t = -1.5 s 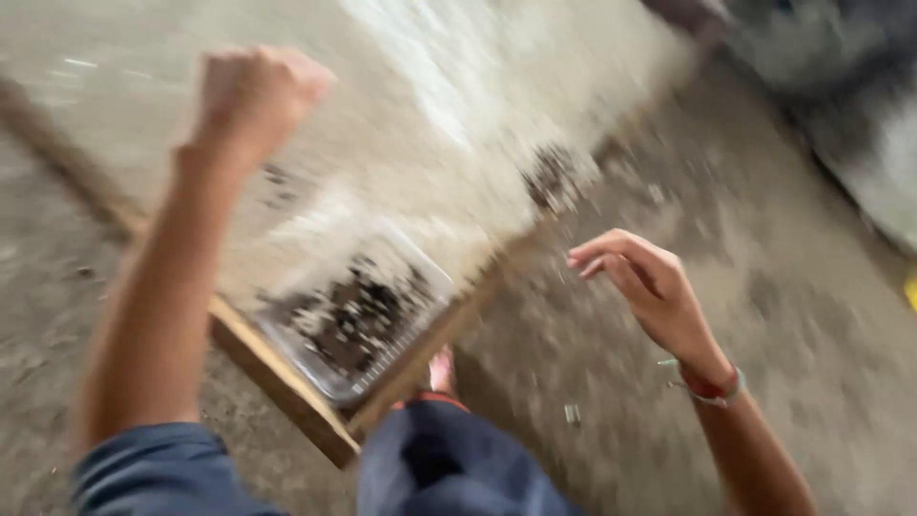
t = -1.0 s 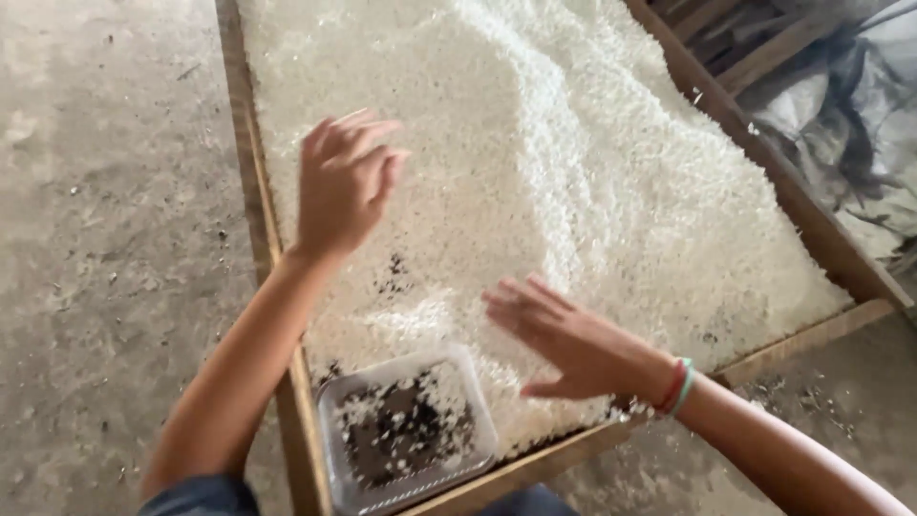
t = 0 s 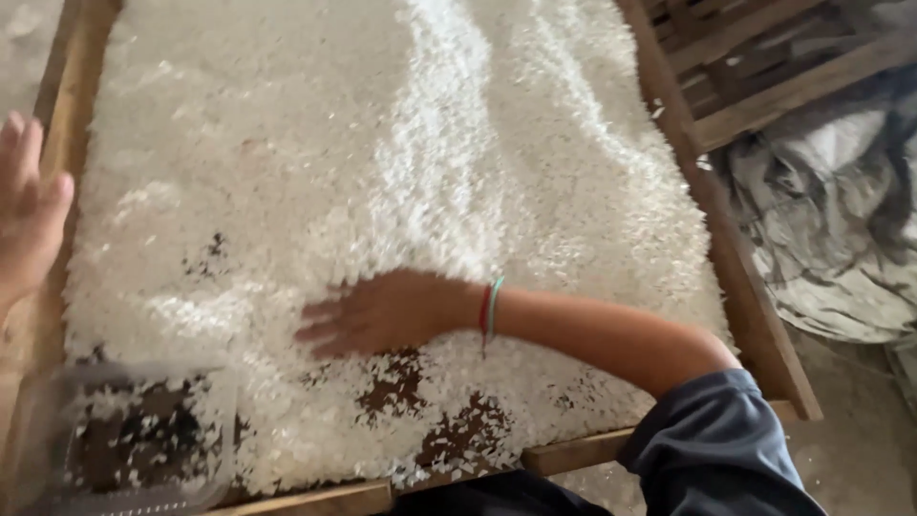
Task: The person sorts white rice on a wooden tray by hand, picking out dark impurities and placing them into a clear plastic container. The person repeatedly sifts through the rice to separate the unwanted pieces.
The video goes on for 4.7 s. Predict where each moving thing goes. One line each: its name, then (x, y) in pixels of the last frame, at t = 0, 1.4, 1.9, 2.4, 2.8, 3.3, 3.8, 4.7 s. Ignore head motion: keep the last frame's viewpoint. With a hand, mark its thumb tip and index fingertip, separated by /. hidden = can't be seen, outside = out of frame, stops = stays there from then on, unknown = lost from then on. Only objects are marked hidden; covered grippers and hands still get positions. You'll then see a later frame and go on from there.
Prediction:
white rice grains: (394, 229) (372, 291) (377, 290) (380, 294) (416, 283) (458, 275) (443, 272) (463, 212)
right hand: (357, 340)/(305, 356) (409, 362)/(364, 356) (379, 297)/(343, 261) (476, 281)/(444, 272) (609, 187)/(581, 174) (690, 184)/(622, 184) (696, 184)/(634, 186) (654, 234)/(600, 246)

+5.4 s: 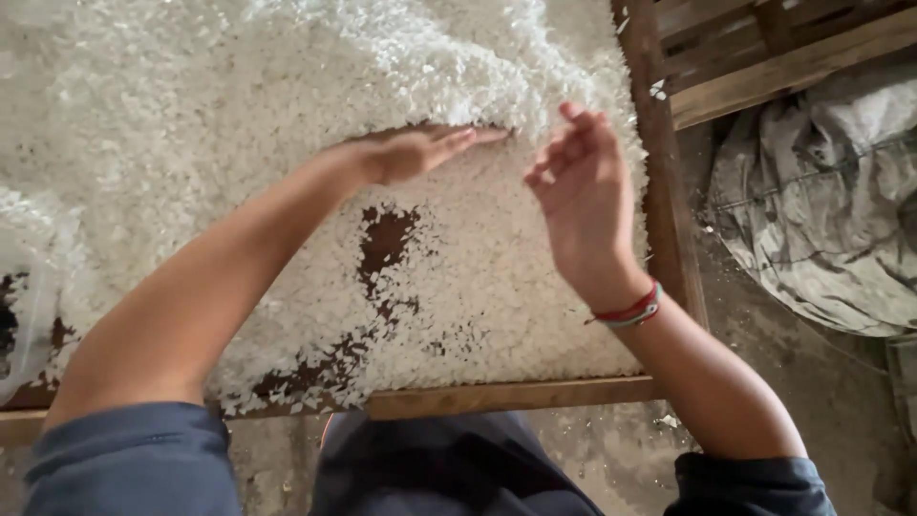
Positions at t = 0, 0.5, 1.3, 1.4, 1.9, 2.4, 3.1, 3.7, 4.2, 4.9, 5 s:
white rice grains: (344, 165) (321, 190) (328, 184) (328, 181) (303, 183) (314, 182) (341, 187) (380, 190) (364, 185) (342, 157) (342, 157)
left hand: (476, 135)/(500, 136) (485, 295)/(517, 234) (436, 125)/(481, 88) (446, 121)/(483, 76) (489, 277)/(489, 226) (467, 167)/(507, 125) (514, 317)/(555, 271) (529, 232)/(580, 214) (578, 303)/(605, 240) (528, 214)/(529, 177) (516, 251)/(526, 201)
right hand: (608, 119)/(570, 114) (645, 92)/(610, 97) (653, 89)/(619, 94) (647, 92)/(611, 97) (614, 108)/(574, 109) (613, 93)/(586, 107) (586, 86)/(585, 48) (645, 123)/(612, 117) (644, 60)/(665, 28) (500, 194)/(531, 80) (474, 235)/(482, 116)

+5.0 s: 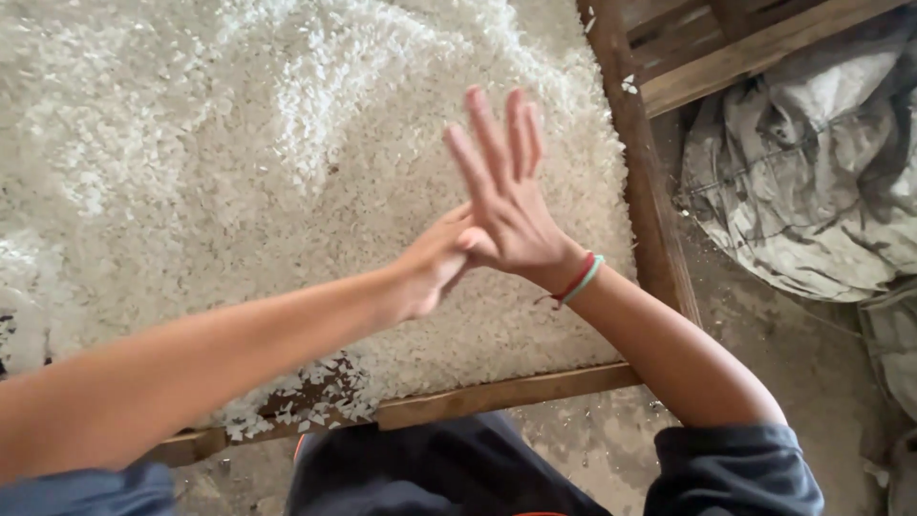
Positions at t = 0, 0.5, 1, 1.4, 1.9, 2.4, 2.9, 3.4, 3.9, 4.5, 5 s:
white rice grains: (322, 186) (322, 186) (322, 186) (322, 186) (322, 186) (316, 190) (304, 192) (305, 185) (296, 193) (304, 183) (295, 180)
left hand: (504, 255)/(509, 205) (505, 240)/(505, 225) (394, 129)/(407, 107) (375, 115)/(360, 84) (437, 106)/(412, 15) (390, 122)/(413, 68) (483, 296)/(518, 258) (458, 89)/(475, 52) (480, 230)/(494, 171) (434, 33)/outside (501, 187)/(520, 136)
right hand: (462, 244)/(460, 127) (479, 327)/(413, 246) (445, 200)/(420, 143) (421, 191)/(415, 191) (438, 179)/(423, 182) (543, 55)/(542, 47) (572, 32)/(572, 41) (582, 29)/(579, 38) (586, 31)/(580, 36) (575, 25)/(575, 41) (578, 34)/(569, 37)

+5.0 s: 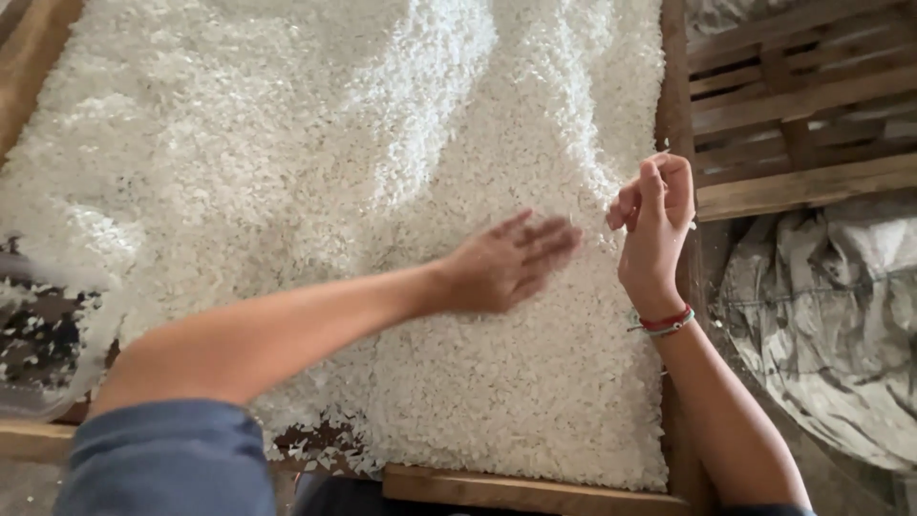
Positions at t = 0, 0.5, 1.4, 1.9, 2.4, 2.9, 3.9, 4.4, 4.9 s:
white rice grains: (365, 222) (373, 234) (370, 225) (371, 232) (376, 238) (349, 206) (335, 207) (348, 202) (317, 209)
left hand: (552, 283)/(581, 240) (512, 95)/(519, 54) (534, 187)/(536, 153) (530, 154)/(528, 120) (464, 265)/(460, 235) (339, 256)/(331, 187) (373, 291)/(385, 240) (364, 281)/(371, 231) (380, 301)/(393, 256)
right hand: (656, 167)/(647, 167) (670, 163)/(662, 167) (649, 172)/(640, 175) (659, 162)/(649, 167) (581, 165)/(574, 174) (477, 44)/(476, 31) (446, 137)/(450, 114) (443, 111)/(463, 96) (434, 230)/(460, 213)

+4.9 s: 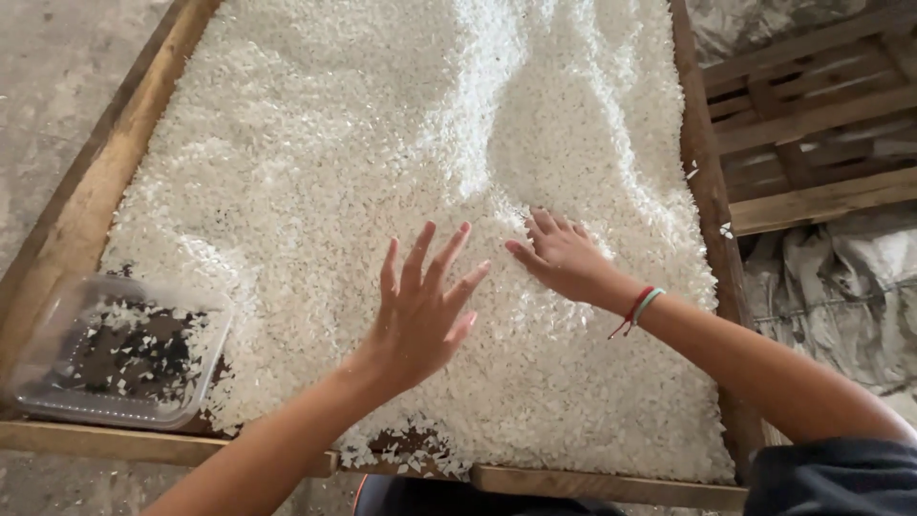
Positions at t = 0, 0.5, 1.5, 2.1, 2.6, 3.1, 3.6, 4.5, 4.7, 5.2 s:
white rice grains: (430, 229) (426, 231) (407, 252) (418, 251) (409, 251) (403, 264) (417, 246) (404, 260) (385, 263) (415, 250)
left hand: (470, 313)/(485, 271) (459, 312)/(467, 255) (400, 268)/(391, 220) (405, 263)/(401, 222) (391, 264)/(401, 226) (319, 221)/(336, 198) (326, 243)/(338, 234) (318, 235)/(328, 237) (319, 236)/(331, 238) (322, 242)/(336, 238)
right hand: (507, 249)/(521, 234) (513, 159)/(519, 101) (425, 214)/(410, 179) (440, 201)/(423, 181) (436, 166)/(405, 123) (427, 226)/(411, 201) (379, 286)/(364, 258) (412, 209)/(399, 188) (440, 215)/(422, 197) (371, 231)/(340, 223)

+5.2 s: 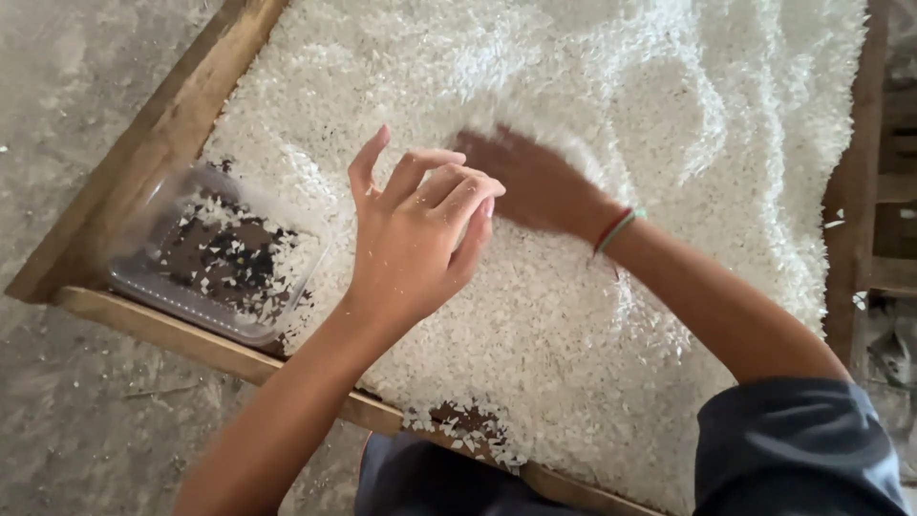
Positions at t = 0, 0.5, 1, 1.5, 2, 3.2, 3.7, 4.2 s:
white rice grains: (545, 222) (536, 223) (545, 213) (545, 213) (545, 213) (516, 202) (512, 191) (519, 180)
left hand: (486, 194)/(498, 193) (472, 183)/(485, 184) (500, 204)/(502, 199) (668, 249)/(653, 207) (672, 336)/(662, 319) (503, 184)/(483, 196) (565, 91)/(539, 111) unknown
right hand: (485, 184)/(457, 166) (552, 79)/(545, 42) (558, 150)/(572, 152) (737, 202)/(663, 146) (746, 212)/(698, 163) (601, 217)/(605, 207) (643, 142)/(590, 115) (687, 111)/(681, 102)

